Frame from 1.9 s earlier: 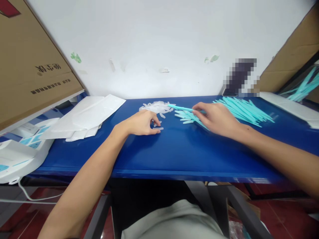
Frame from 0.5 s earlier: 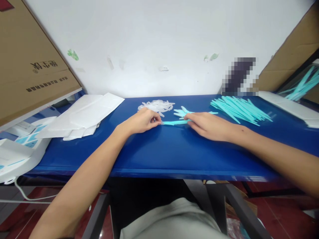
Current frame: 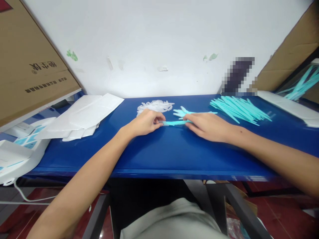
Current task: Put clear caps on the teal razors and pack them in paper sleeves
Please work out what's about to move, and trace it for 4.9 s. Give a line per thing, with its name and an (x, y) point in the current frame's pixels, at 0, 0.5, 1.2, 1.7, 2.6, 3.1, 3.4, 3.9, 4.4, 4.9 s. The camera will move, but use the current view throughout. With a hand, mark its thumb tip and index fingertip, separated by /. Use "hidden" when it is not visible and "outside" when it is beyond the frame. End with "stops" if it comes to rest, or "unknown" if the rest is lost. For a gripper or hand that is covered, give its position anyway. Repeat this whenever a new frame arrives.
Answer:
teal razor: (180, 122) (181, 124) (185, 117) (194, 107) hidden hidden hidden hidden hidden hidden
clear razor cap: (163, 123) (167, 125) (172, 115) (185, 105) hidden hidden hidden hidden hidden hidden
bunch of capped teal razors: (186, 114) (186, 114) (186, 114) (186, 114) (191, 113) (205, 89) hidden (221, 96) (218, 116) hidden
left hand: (162, 125)/(165, 124) (166, 125)/(169, 125) (169, 115)/(163, 120) (153, 103)/(151, 111) (167, 107)/(168, 107) (205, 73)/(204, 72) (234, 52)/(233, 81) (226, 76)/(226, 51) (240, 60)/(243, 71) (253, 67)/(238, 87)
right hand: (187, 124)/(187, 125) (184, 126)/(184, 128) (186, 119)/(186, 124) (196, 107)/(197, 112) (193, 119)/(191, 116) (185, 112)/(183, 99) (187, 107)/(193, 105) (182, 118)/(187, 118) (186, 112)/(194, 117) (182, 111)/(192, 119)

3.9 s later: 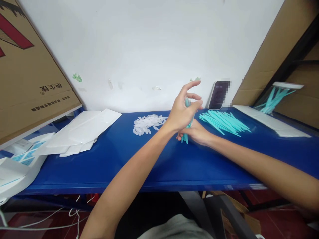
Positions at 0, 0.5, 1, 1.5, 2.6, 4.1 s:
bunch of capped teal razors: (187, 124) (188, 136) (193, 128) (190, 127) (190, 131) (179, 128)
left hand: (204, 100)/(202, 82) (212, 89)/(216, 96) (220, 96)/(214, 108) (212, 95)/(208, 105) (216, 103)/(204, 117) unknown
right hand: (174, 132)/(179, 132) (178, 127)/(185, 131) (174, 126)/(183, 132) (174, 131)/(182, 137) (175, 138)/(185, 139) (175, 133)/(191, 131)

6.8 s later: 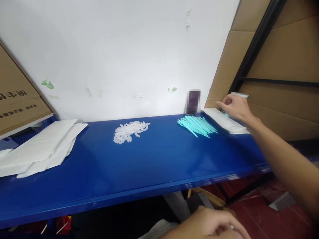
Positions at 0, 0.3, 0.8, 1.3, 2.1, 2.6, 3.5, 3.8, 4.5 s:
bunch of teal razors: hidden hidden (196, 127) (155, 142) (154, 149) (148, 149) (149, 149) (149, 151) (148, 151)
right hand: (216, 105)/(221, 108) (187, 125)/(199, 127) (189, 127)/(195, 129) (159, 146)/(165, 144) (153, 145)/(155, 141) (149, 155)/(149, 154) (151, 148)/(152, 147) (152, 149)/(152, 149) (151, 154)/(148, 153)

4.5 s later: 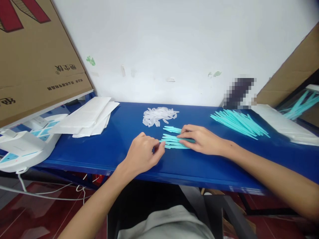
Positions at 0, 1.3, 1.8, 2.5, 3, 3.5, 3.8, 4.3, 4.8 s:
few teal razors: hidden hidden hidden hidden hidden hidden (220, 114) (185, 127) (184, 125)
left hand: (165, 143)/(157, 153) (172, 153)/(172, 139) (171, 152)/(170, 137) (171, 151)/(170, 136) (170, 150)/(170, 138) (170, 150)/(170, 138) (170, 150)/(170, 137) (170, 149)/(169, 133) (170, 149)/(169, 134)
right hand: (181, 142)/(176, 140) (183, 135)/(181, 137) (182, 137)/(180, 140) (217, 116)/(221, 118) (232, 126)/(234, 126) unknown

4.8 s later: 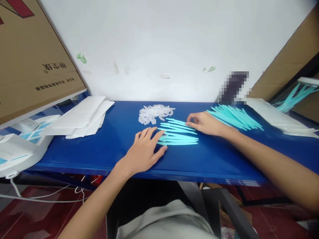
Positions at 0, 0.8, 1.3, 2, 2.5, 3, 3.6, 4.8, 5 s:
few teal razors: (180, 122) (178, 122) (171, 124) (171, 122) (170, 122) (170, 122) (171, 122) hidden hidden
left hand: (166, 146)/(165, 132) (166, 146)/(164, 131) (166, 147)/(165, 132) (163, 142)/(158, 127) (166, 147)/(166, 134) (166, 148)/(168, 138) (167, 150)/(169, 143) (155, 119)/(160, 117) (152, 120)/(160, 119)
right hand: (185, 123)/(189, 125) (180, 129)/(179, 125) (178, 140)/(170, 125) (179, 142)/(170, 129) (179, 144)/(169, 133) (179, 147)/(168, 138) (178, 144)/(169, 128) (176, 126)/(178, 125) (177, 124)/(177, 125)

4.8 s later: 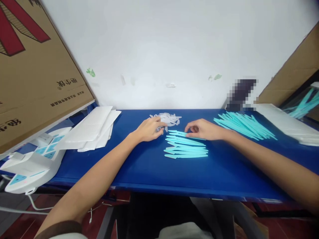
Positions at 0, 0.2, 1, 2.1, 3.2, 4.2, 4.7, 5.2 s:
teal razor: (185, 134) (183, 133) (187, 133) (194, 127) (192, 120) (191, 125) (190, 125) (188, 128)
left hand: (162, 129)/(167, 126) (159, 130)/(167, 129) (158, 130)/(168, 127) (161, 131)/(158, 134) (161, 130)/(159, 131) (168, 129)/(169, 130) stops
right hand: (185, 136)/(186, 135) (185, 134)/(184, 134) (188, 131)/(187, 133) (199, 129)/(197, 128) (197, 122)/(190, 121) (195, 125)/(189, 125) (195, 125)/(188, 126) (193, 128)/(186, 128)

